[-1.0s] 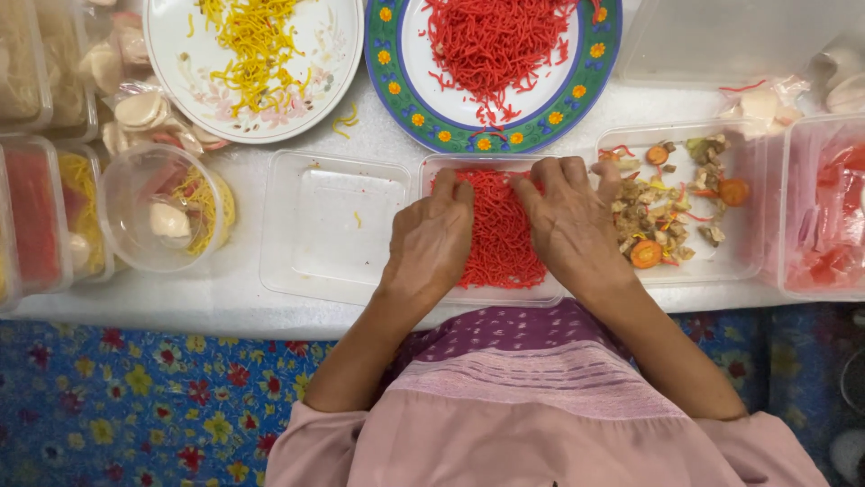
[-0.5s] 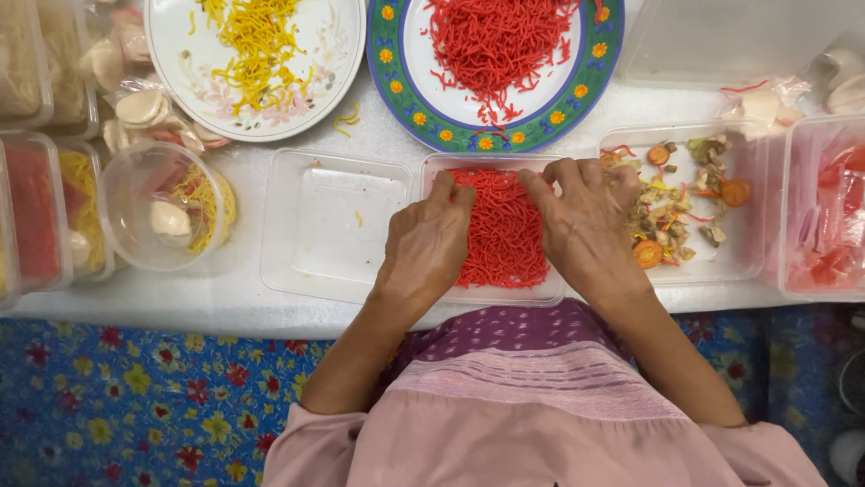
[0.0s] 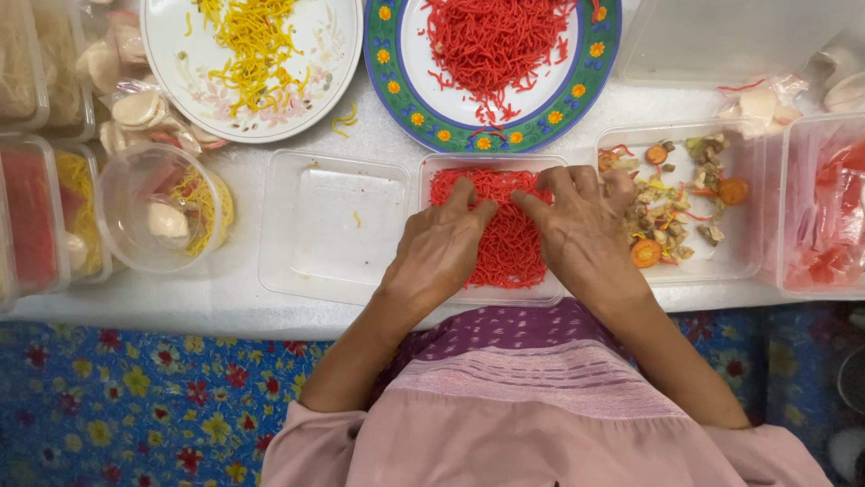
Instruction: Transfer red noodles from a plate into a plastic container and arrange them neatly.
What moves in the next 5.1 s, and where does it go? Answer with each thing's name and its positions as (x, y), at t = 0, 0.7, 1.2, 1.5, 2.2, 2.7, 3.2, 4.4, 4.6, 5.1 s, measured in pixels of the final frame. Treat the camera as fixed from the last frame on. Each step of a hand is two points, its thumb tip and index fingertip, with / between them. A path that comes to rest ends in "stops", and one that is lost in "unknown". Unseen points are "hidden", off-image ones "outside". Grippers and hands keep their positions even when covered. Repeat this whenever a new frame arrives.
layer of red noodles: (497, 230) (485, 227) (488, 225) (486, 226) (490, 227) (480, 222) (476, 218) (486, 227) stops
left hand: (467, 222)/(486, 213) (424, 271)/(440, 271) (427, 264)/(444, 258) (434, 258)/(456, 242) (440, 231)/(456, 218) (440, 211)/(447, 216) (447, 207)/(448, 210) (457, 140)/(482, 138) (446, 125)/(474, 116) (423, 125)/(430, 121)
right hand: (552, 218)/(524, 197) (545, 223)/(523, 203) (499, 250)/(483, 242) (508, 243)/(503, 223) (530, 224)/(523, 193) (491, 218)/(488, 189) (483, 203)/(485, 170) (540, 138)/(513, 129) (542, 129)/(508, 113) (514, 135)/(502, 114)

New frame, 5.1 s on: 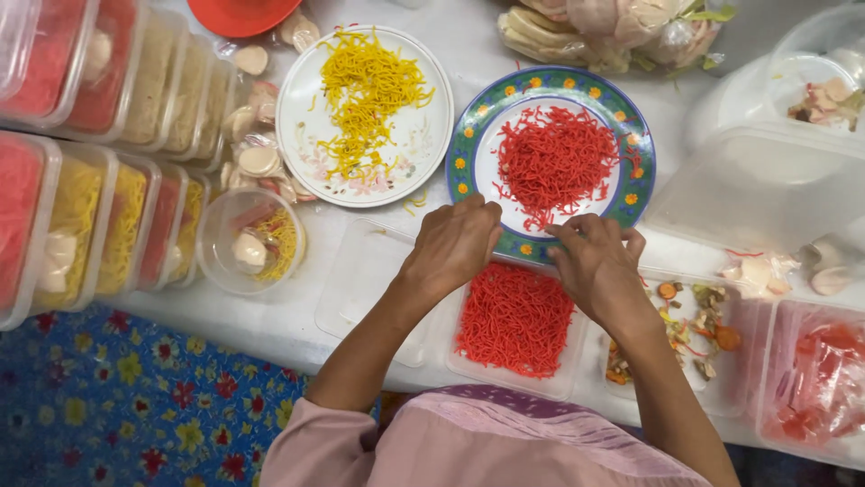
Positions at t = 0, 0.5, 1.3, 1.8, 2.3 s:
left hand: (489, 233)/(493, 229) (480, 278)/(485, 267) (504, 321)/(519, 315) (477, 329)/(491, 322) (487, 326)/(491, 325)
right hand: (557, 254)/(550, 234) (563, 300)/(562, 289) (543, 335)/(541, 312) (534, 344)/(532, 318) (532, 349)/(534, 325)

